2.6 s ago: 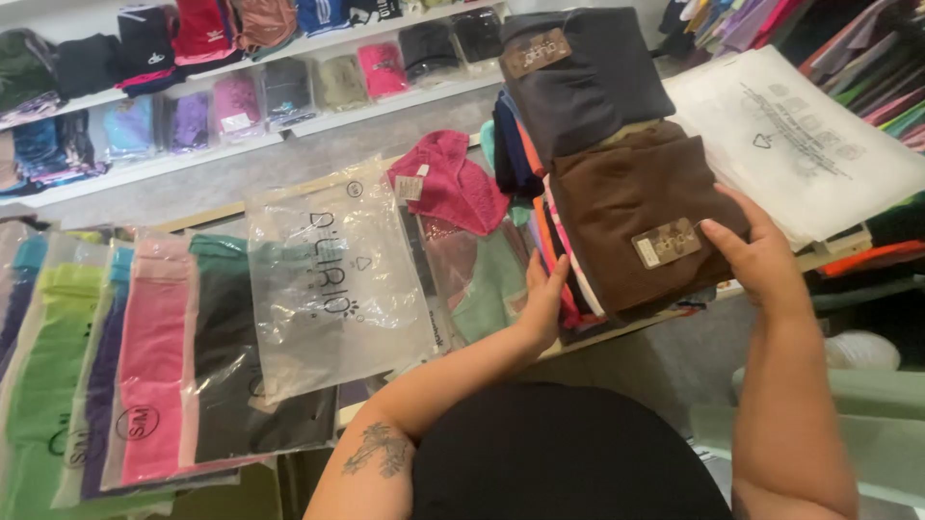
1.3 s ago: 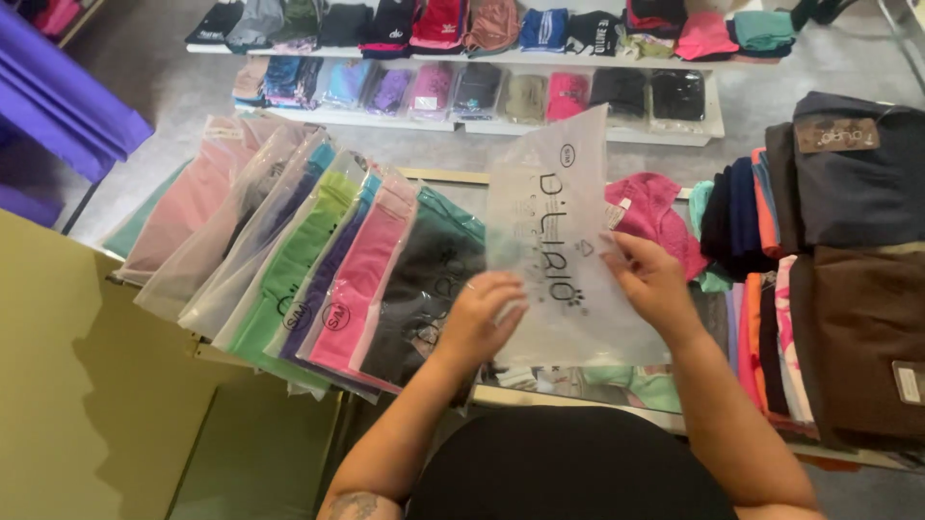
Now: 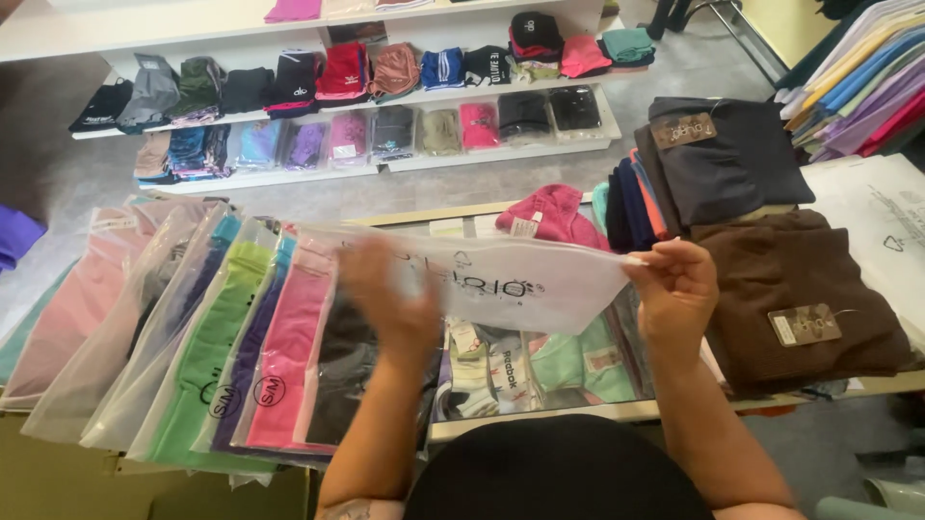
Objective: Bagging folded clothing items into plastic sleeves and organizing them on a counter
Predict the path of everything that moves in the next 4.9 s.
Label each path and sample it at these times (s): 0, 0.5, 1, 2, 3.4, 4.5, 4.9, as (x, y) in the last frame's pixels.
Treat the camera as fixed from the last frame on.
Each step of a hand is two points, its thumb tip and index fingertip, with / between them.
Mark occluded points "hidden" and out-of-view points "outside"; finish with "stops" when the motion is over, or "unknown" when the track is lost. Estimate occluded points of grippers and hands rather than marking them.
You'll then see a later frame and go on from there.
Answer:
frosted D'Lirio plastic sleeve: (499, 282) (486, 292) (526, 311) (591, 316) (625, 346) outside outside
left hand: (430, 263)/(387, 241) (597, 275)/(592, 265) (555, 263)/(548, 258) (510, 236)/(505, 238) (476, 251)/(468, 243) (490, 287)/(493, 283) (480, 301)/(484, 298)
right hand: (624, 262)/(661, 249) (586, 273)/(599, 262) (619, 280)/(634, 274) (726, 372)/(744, 379) (805, 422)/(815, 383) unknown

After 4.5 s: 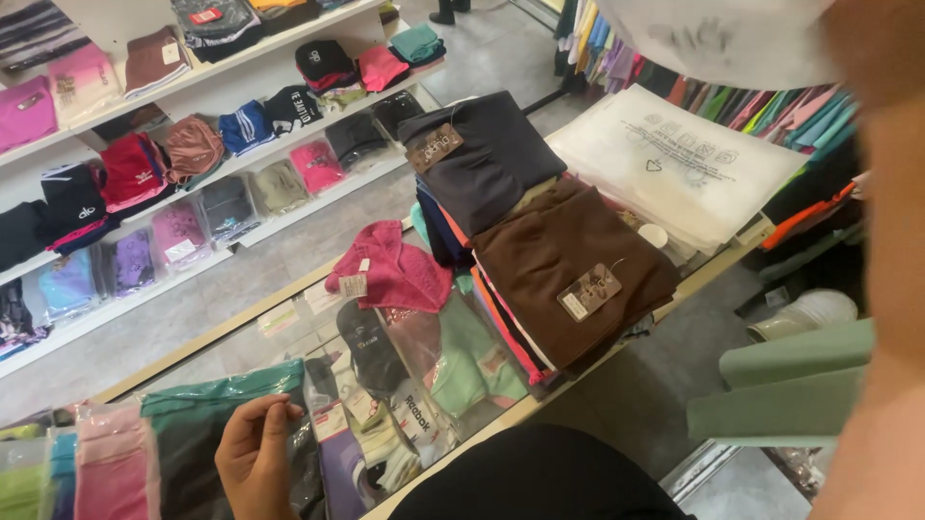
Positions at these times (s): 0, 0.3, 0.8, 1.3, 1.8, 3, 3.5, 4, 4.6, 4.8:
frosted D'Lirio plastic sleeve: (647, 180) (694, 131) (696, 160) hidden hidden hidden hidden hidden hidden hidden
frosted D'Lirio plastic sleeve: (217, 455) (217, 455) (217, 455) (247, 456) (271, 461) (304, 423) (314, 429) (305, 434) (314, 404) (325, 400)
black and teal leggings: (217, 458) (217, 458) (217, 458) (252, 456) (274, 461) (313, 421) (323, 423) (314, 433) (322, 400) (333, 397)
pink cleaning cloth: (390, 269) (390, 269) (390, 269) (390, 269) (390, 269) (307, 352) (277, 406) (271, 363) (348, 340) (375, 269)
left hand: (279, 406)/(283, 399) (286, 416)/(292, 410) (303, 425)/(308, 418) (224, 507)/outside (223, 495)/(217, 488) (278, 462)/(250, 466) outside/(342, 505) (350, 508)/(337, 489) (377, 485)/(352, 461) (390, 485)/(361, 452)

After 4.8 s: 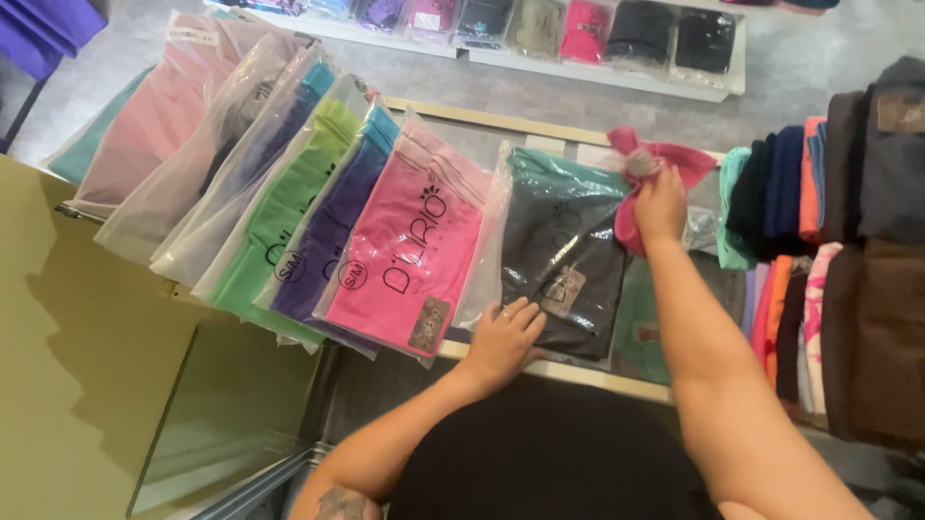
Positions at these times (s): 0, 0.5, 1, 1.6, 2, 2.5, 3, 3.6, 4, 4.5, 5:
frosted D'Lirio plastic sleeve: (556, 253) (598, 213) (614, 160) (576, 248) (559, 253) (558, 256) (575, 261) (554, 258) (562, 247) (599, 255) (607, 255)
black and teal leggings: (564, 256) (598, 216) (616, 139) (577, 242) (560, 241) (559, 244) (575, 251) (555, 248) (562, 235) (602, 250) (612, 255)
pink cleaning cloth: (653, 176) (682, 226) (577, 327) (487, 295) (578, 262) (682, 250) (469, 251) (675, 170) (693, 186) stops
left hand: (542, 355)/(546, 314) (541, 247)/(548, 222) (552, 155)/(553, 126) (476, 279)/(481, 265) (492, 290)/(484, 257) (492, 291)/(484, 260) (481, 269)/(475, 267) (480, 266)/(473, 260) (492, 258)/(489, 251) (542, 315)/(506, 257) (522, 254)/(516, 251)
right hand: (647, 185)/(658, 161) (660, 228)/(665, 210) (590, 362)/(563, 327) (503, 317)/(489, 279) (593, 286)/(582, 251) (697, 253)/(716, 221) (467, 259)/(461, 242) (662, 179)/(664, 160) (547, 333)/(551, 268) (589, 291)/(593, 285) (676, 303)/(687, 288)

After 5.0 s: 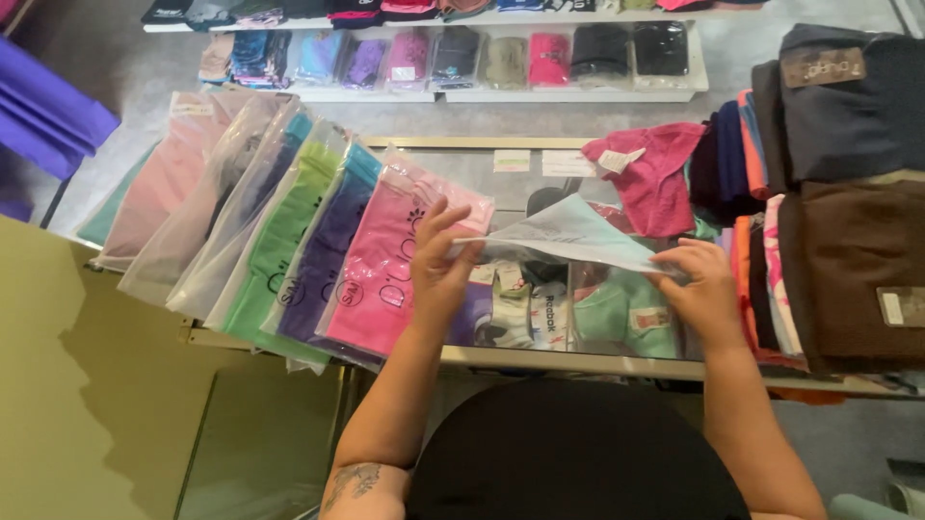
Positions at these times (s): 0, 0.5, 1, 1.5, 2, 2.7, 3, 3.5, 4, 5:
frosted D'Lirio plastic sleeve: (567, 234) (574, 236) (549, 237) (524, 246) (525, 240) (604, 247) (622, 252) (647, 260) (638, 259) (596, 225)
black and teal leggings: (571, 234) (565, 251) (544, 251) (512, 259) (510, 260) (607, 260) (626, 263) (644, 271) (634, 272) (595, 224)
left hand: (486, 242)/(480, 239) (454, 193)/(450, 190) (438, 180)/(427, 170) (675, 256)/(675, 226) (655, 243)/(652, 235) (616, 236)/(612, 232) (597, 232)/(591, 232) (563, 229)/(558, 231) (514, 225)/(510, 225) (477, 254)/(476, 249)
right hand: (647, 275)/(653, 258) (708, 230)/(730, 215) (692, 241)/(724, 234) (687, 248)/(724, 258) (674, 246)/(712, 256) (742, 268)/(785, 279) (766, 271)/(815, 280) (786, 273)/(841, 284) (800, 277)/(856, 290) (733, 270)/(739, 276)

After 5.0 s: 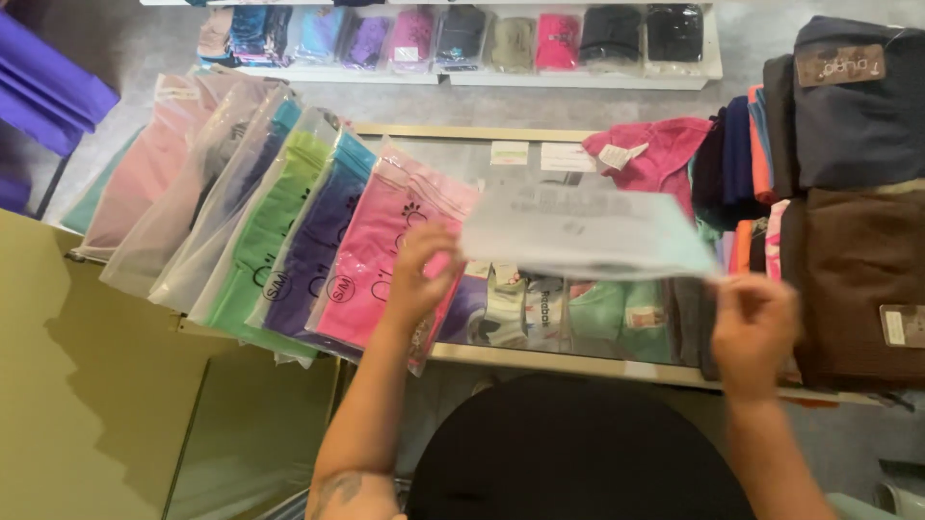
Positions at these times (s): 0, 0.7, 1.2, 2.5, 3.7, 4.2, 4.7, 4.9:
frosted D'Lirio plastic sleeve: (585, 231) (575, 263) (579, 259) (541, 247) (586, 308) stops
black and teal leggings: (585, 228) (579, 249) (581, 252) (790, 240) hidden (795, 117) (761, 153) (698, 213)
left hand: (462, 258)/(460, 253) (552, 303)/(542, 302) (563, 266)/(548, 267) (475, 199)/(474, 211) (537, 220)/(545, 197) (604, 297)/(597, 281) (557, 224)/(615, 214) (500, 222)/(544, 221)
right hand: (726, 283)/(731, 289) (568, 354)/(557, 337) (542, 303)/(536, 290) outside/(916, 221) unknown

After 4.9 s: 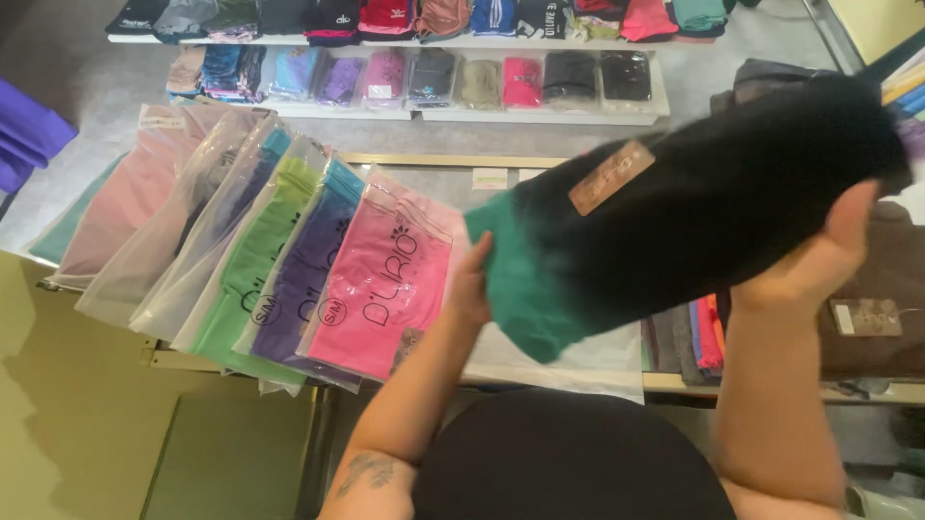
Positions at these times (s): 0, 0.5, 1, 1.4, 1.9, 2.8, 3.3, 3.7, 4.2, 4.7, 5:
black and teal leggings: (672, 217) (552, 274) (572, 286) (571, 312) (516, 309) (505, 311) (511, 305) (515, 297) (642, 272) outside (899, 265)
left hand: (492, 234)/(532, 233) (436, 230)/(447, 224) (452, 279)/(462, 287) (462, 309)/(486, 299) (476, 275)/(492, 283) (455, 304)/(444, 281) (514, 334)/(518, 316) (519, 324)/(511, 301) (527, 270)/(580, 269) (845, 255)/(834, 233) (817, 268)/(805, 243)
right hand: (863, 184)/(813, 123) (672, 280)/(668, 258) (703, 350)/(669, 310) (683, 352)/(631, 332) (581, 331)/(577, 312) (538, 307)/(530, 300) (543, 308)/(550, 299) (524, 300)/(540, 266) (698, 277)/(702, 211) outside outside

